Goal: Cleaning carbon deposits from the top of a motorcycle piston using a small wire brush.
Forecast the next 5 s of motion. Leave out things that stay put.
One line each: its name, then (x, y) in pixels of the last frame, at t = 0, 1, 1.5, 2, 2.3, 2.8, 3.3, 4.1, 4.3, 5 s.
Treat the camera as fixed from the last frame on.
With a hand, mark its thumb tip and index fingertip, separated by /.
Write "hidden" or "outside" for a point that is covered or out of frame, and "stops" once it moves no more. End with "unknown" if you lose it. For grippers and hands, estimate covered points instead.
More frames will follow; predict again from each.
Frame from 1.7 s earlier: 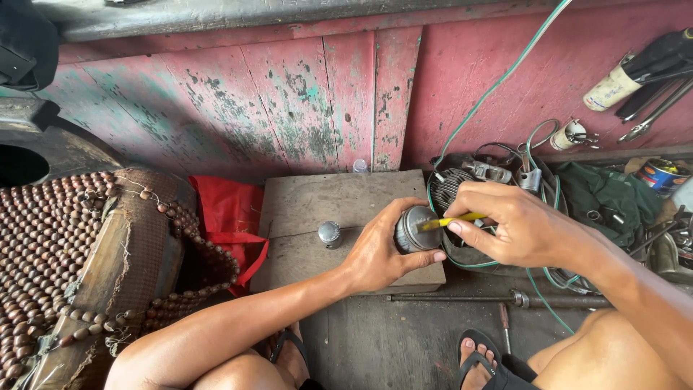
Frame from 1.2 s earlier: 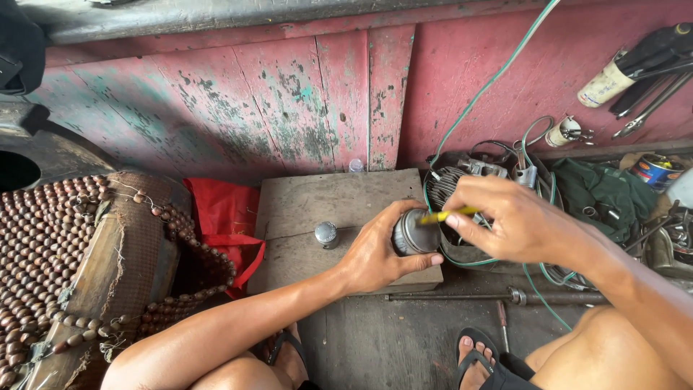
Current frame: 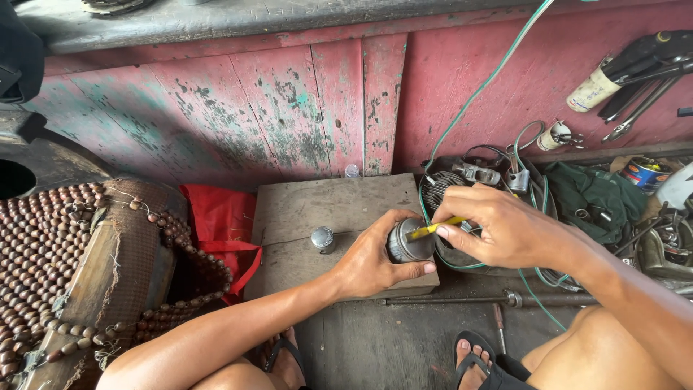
large grey metal piston: (410, 241) (413, 238) (412, 235) (413, 235) (413, 230) (425, 248) (454, 272) (455, 265) (411, 252) (366, 234)
small yellow-handled wire brush: (436, 227) (438, 209) (438, 217) (440, 205) (441, 202) (447, 190) (492, 220) (518, 228) (533, 221) (388, 225)
left hand: (432, 272)/(419, 219) (436, 267)/(420, 214) (436, 262)/(421, 209) (436, 264)/(418, 217) (435, 259)/(417, 217) (444, 285)/(442, 226) (459, 307)/(472, 269) (458, 299)/(475, 259) (404, 295)/(437, 264) (478, 324)/(478, 326)
right hand: (441, 225)/(435, 230) (444, 209)/(441, 210) (441, 216)/(433, 223) (449, 208)/(445, 207) (450, 201)/(445, 205) (439, 183)/(446, 184) (498, 229)/(486, 221) (524, 241)/(513, 225) (533, 237)/(531, 219) outside

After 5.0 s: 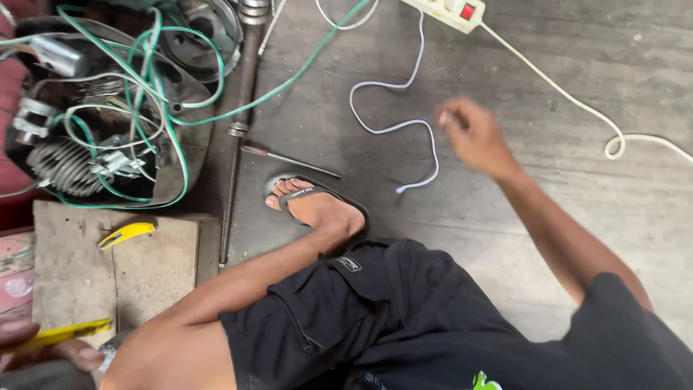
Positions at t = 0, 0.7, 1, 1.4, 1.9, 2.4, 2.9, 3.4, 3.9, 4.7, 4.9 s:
large grey metal piston: (49, 378) outside outside outside outside outside outside outside outside stops
small yellow-handled wire brush: (45, 337) outside outside outside outside outside outside outside outside outside outside
left hand: (233, 204)/(239, 200) outside/(77, 357) outside outside outside outside outside outside outside outside outside
right hand: (443, 116)/(439, 112) outside outside outside outside outside (2, 387)/(7, 386) outside outside/(1, 367) (4, 379)/(11, 375) (1, 375)/(7, 371)

